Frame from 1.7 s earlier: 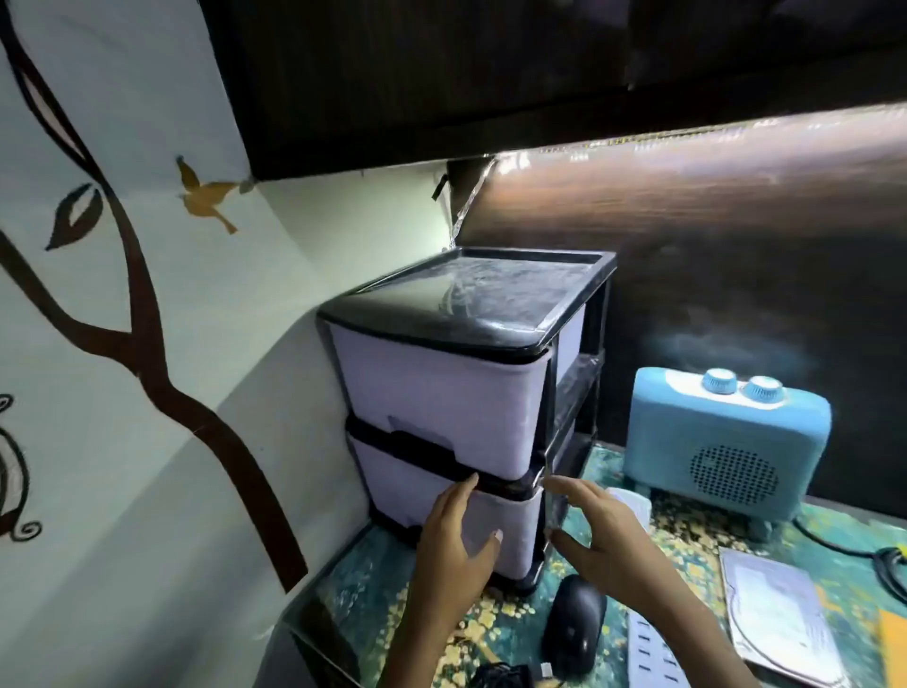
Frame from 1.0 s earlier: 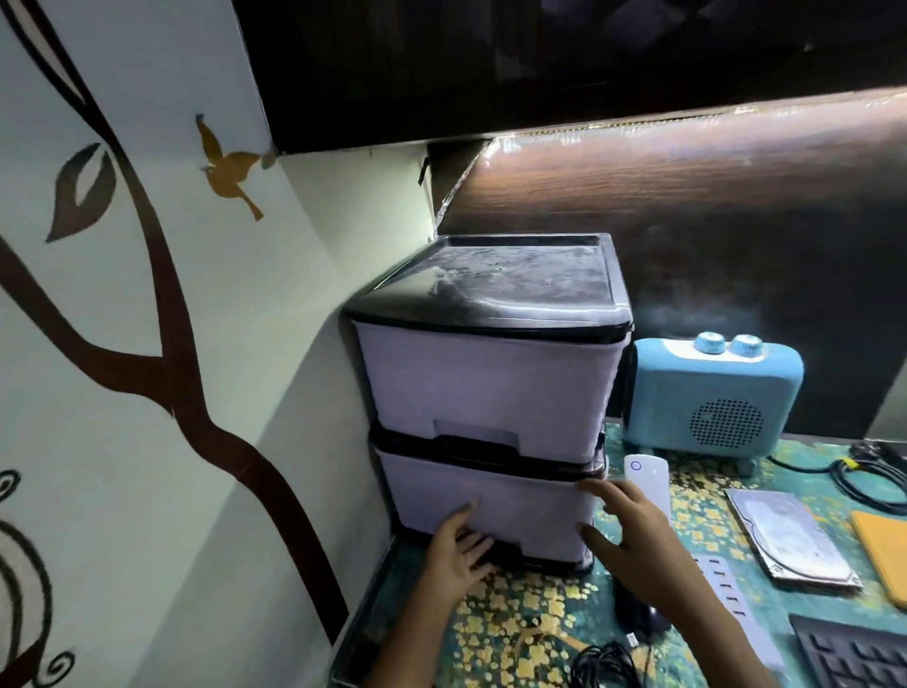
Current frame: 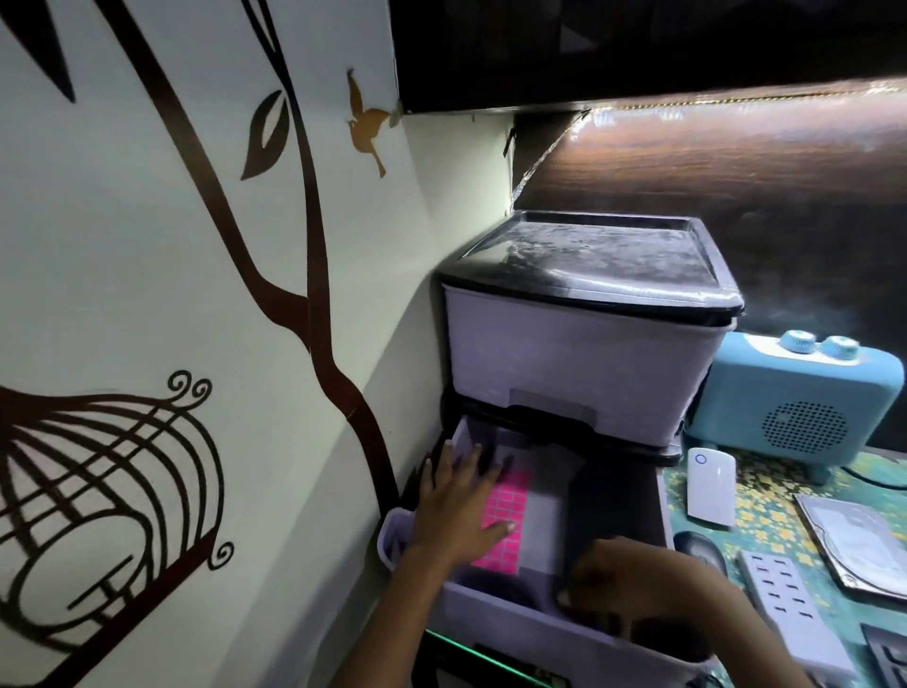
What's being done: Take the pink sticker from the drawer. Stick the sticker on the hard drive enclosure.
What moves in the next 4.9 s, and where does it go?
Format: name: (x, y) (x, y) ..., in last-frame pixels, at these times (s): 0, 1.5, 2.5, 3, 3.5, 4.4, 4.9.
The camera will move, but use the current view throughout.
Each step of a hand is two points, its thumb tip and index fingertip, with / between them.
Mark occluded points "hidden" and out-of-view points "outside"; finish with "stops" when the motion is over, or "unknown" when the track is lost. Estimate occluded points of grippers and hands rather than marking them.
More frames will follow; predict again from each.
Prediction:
lilac plastic drawer: (546, 596) (552, 610) (543, 507) (526, 472) (686, 399) stops
sheet of pink stickers: (505, 518) (549, 487) (703, 455) outside outside outside hidden
left hand: (512, 532)/(488, 484) (488, 504)/(492, 468) (543, 505)/(527, 512) (639, 508)/(586, 483) outside outside outside
right hand: (563, 594)/(567, 605) (553, 467)/(551, 450) (758, 469)/(776, 444) outside outside outside outside

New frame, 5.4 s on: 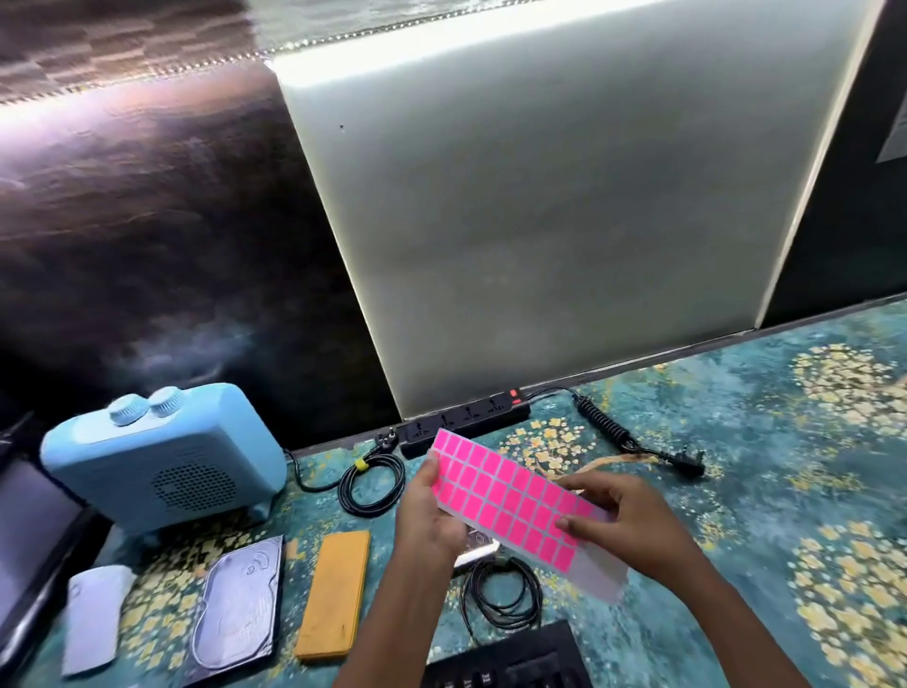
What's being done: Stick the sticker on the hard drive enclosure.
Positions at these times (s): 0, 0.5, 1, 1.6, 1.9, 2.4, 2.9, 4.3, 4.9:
sheet of pink stickers: (524, 514) (550, 563) (551, 556) (557, 586) (560, 584) (586, 580) (617, 594) (619, 608) (619, 608)
silver and black hard drive enclosure: (475, 546) (475, 546) (475, 546) (475, 546) (475, 546) (475, 546) (463, 512) (531, 528) (534, 533)
small pink sticker: hidden hidden hidden hidden (560, 502) (588, 465) (612, 498) (523, 494) (524, 495)
left hand: (442, 451)/(457, 457) (553, 527)/(548, 510) (547, 503)/(548, 497) (556, 500)/(552, 500) (548, 498)/(559, 494) (554, 499)/(571, 510) (487, 551)/(475, 522) (507, 443)/(515, 484) (503, 448)/(509, 499)
right hand: (555, 523)/(551, 486) (568, 541)/(569, 517) (576, 485)/(570, 483) (558, 506)/(561, 473) (559, 508)/(556, 474) (572, 521)/(583, 471) (612, 551)/(609, 499) (519, 497)/(533, 480) (520, 504)/(542, 453)

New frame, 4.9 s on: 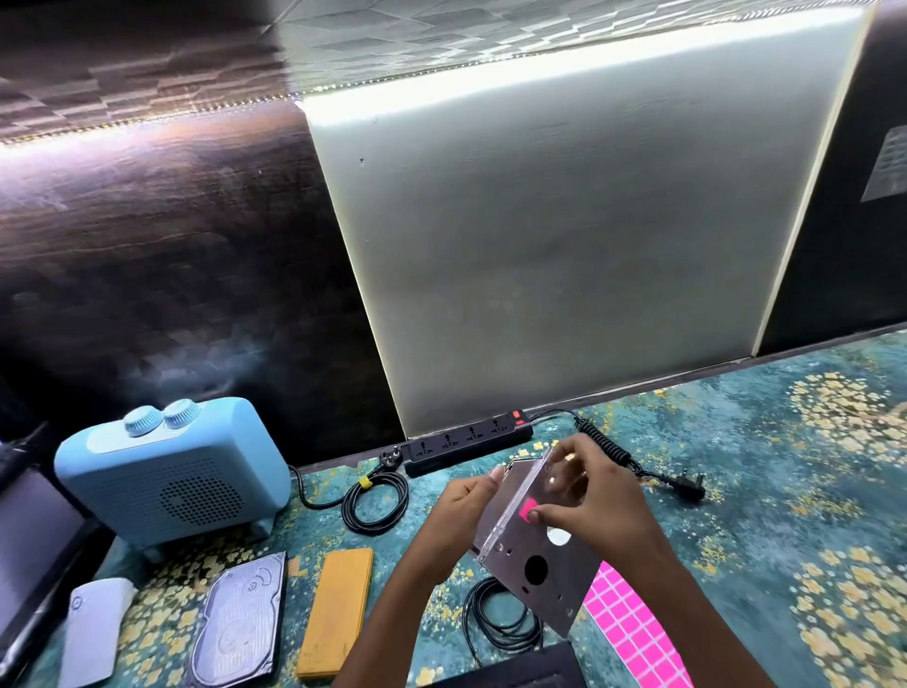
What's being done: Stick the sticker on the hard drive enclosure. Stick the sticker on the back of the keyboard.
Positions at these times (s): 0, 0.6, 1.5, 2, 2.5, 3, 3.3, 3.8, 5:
sheet of pink stickers: (626, 621) (626, 621) (614, 616) (578, 568) (562, 564) (576, 581) (598, 587) (633, 656) outside
silver and black hard drive enclosure: (539, 546) (531, 562) (458, 516) stops
black keyboard: (517, 672) (517, 672) (517, 672) (517, 672) (517, 672) (517, 672) (517, 672) (517, 672) outside
small pink sticker: (529, 509) (521, 529) hidden hidden hidden hidden hidden hidden hidden
small pink sticker: hidden hidden hidden hidden hidden (559, 525) (588, 480) hidden hidden
left hand: (509, 463)/(514, 514) (508, 476)/(526, 522) (479, 542)/(477, 511) (534, 518)/(530, 532) (535, 519)/(539, 533) (531, 519)/(542, 527) (539, 532)/(550, 539) (495, 565)/(500, 562) outside
right hand: (525, 518)/(546, 468) (521, 524)/(567, 417) (595, 598)/(610, 540) (569, 555)/(576, 532) (548, 529)/(542, 500) (548, 548)/(548, 523) (578, 552)/(583, 483) (605, 619)/(586, 538) outside

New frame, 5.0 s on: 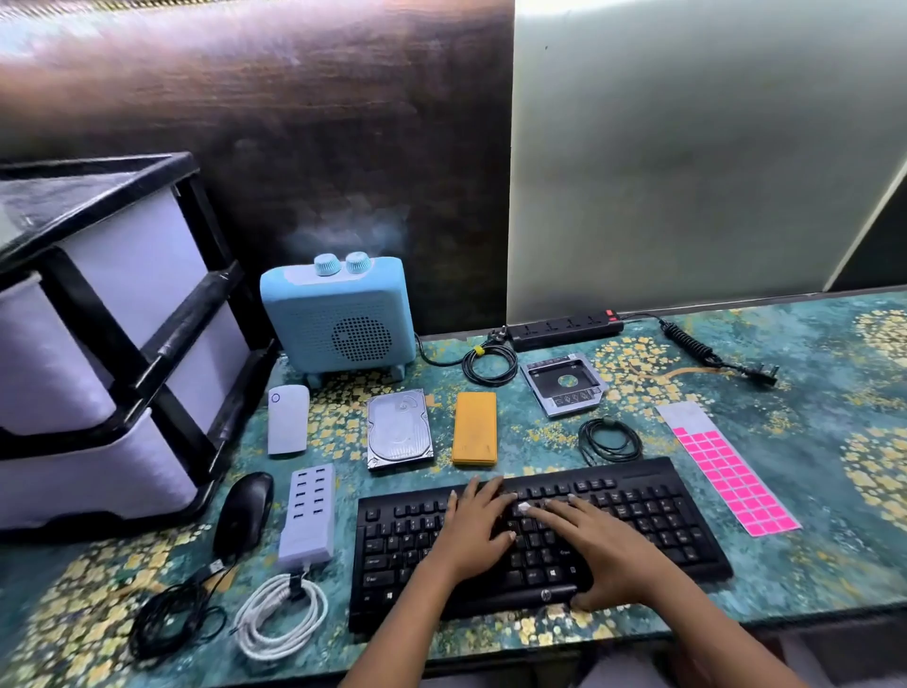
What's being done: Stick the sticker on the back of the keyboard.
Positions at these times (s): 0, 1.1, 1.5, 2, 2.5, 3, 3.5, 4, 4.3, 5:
sheet of pink stickers: (726, 468) (726, 468) (726, 468) (726, 468) (726, 468) (726, 468) (726, 468) (726, 468) (726, 468) (716, 425)
black keyboard: (531, 539) (505, 457) (506, 457) (505, 460) (508, 461) (535, 502) (540, 536) (518, 549) stops
left hand: (514, 527)/(513, 487) (486, 427)/(488, 410) (487, 428)/(487, 407) (488, 432)/(489, 411) (488, 439)/(490, 418) (489, 541)/(509, 499) (501, 636)/(525, 542) (538, 549)/(532, 533) (588, 485)/(594, 479) (651, 403)/(635, 390)
right hand: (565, 598)/(523, 501) (551, 454)/(552, 449) (559, 443)/(566, 439) (569, 462)/(547, 413) (583, 437)/(546, 410) (606, 503)/(566, 486) (604, 587)/(565, 550) (584, 556)/(582, 537) (683, 477)/(684, 460) (705, 434)/(706, 421)

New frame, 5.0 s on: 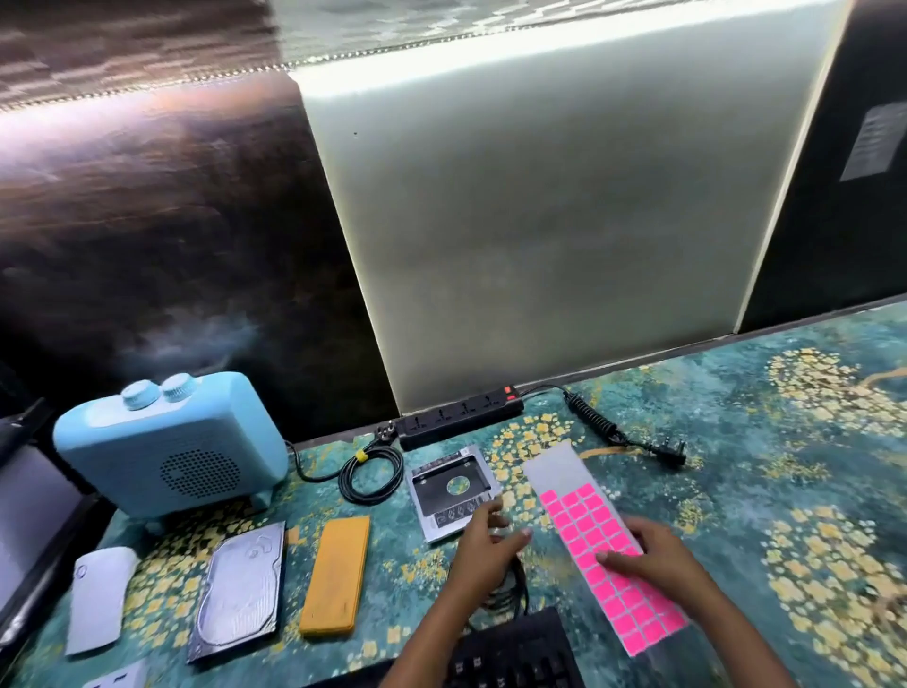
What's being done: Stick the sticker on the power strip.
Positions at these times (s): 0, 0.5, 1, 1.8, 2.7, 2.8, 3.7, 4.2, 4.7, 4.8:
sheet of pink stickers: (601, 549) (556, 528) (555, 492) (566, 510) (573, 482) stops
black power strip: (459, 417) (459, 417) (459, 417) (459, 417) (459, 416) (459, 416) (473, 431) stops
small pink sticker: hidden hidden (523, 496) (587, 448) (591, 458) (588, 457) (461, 446) stops
left hand: (528, 524)/(513, 503) (514, 488)/(519, 494) (517, 487)/(520, 489) (513, 483)/(509, 478) (431, 449)/(417, 408) (432, 447)/(417, 408) (430, 435)/(442, 462) (432, 438)/(445, 461) stops
right hand: (593, 559)/(596, 537) (536, 511)/(540, 477) (532, 489)/(522, 477) (568, 504)/(587, 447) (582, 499)/(584, 447) (580, 498)/(580, 446) (458, 446)/(463, 436) (457, 453)/(466, 449) (451, 455)/(471, 448) (449, 455)/(465, 449)

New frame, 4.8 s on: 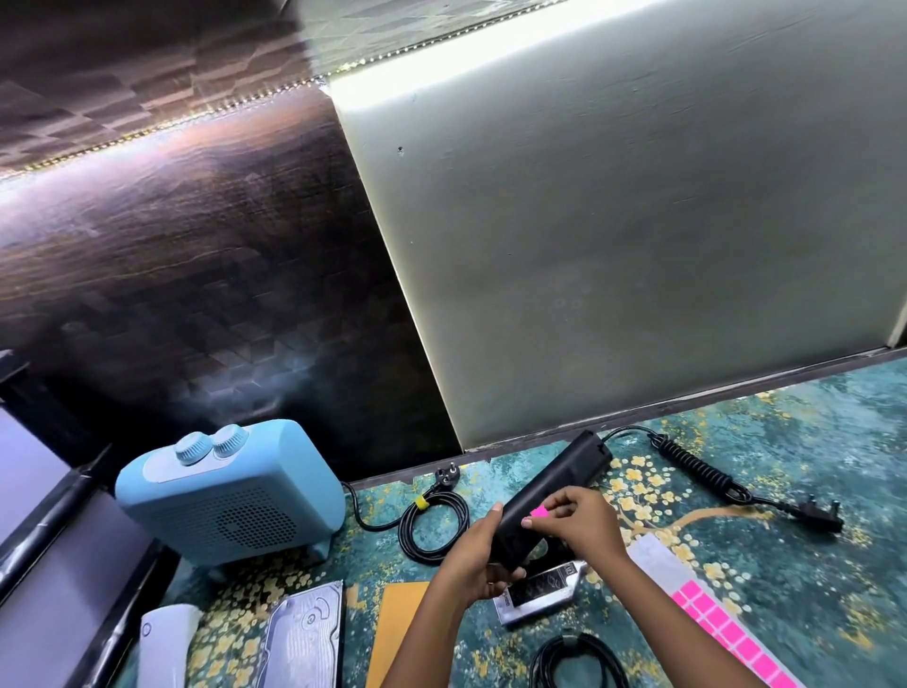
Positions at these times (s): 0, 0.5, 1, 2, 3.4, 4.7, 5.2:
sheet of pink stickers: (706, 610) (706, 610) (706, 610) (706, 610) outside outside outside
black power strip: (550, 496) (549, 497) (550, 497) (547, 496) (538, 475) stops
small pink sticker: hidden hidden hidden hidden hidden (646, 643) (716, 576)
left hand: (500, 504)/(516, 529) (498, 503)/(513, 532) (498, 506)/(514, 534) (506, 507)/(511, 530) (571, 577)/(576, 557) (643, 608)/(650, 626) (623, 596)/(622, 592)
right hand: (523, 523)/(542, 516) (521, 519)/(539, 509) (529, 507)/(552, 489) (536, 502)/(543, 457) (706, 646)/(726, 599) (666, 636)/(657, 625) (687, 638)/(705, 572)

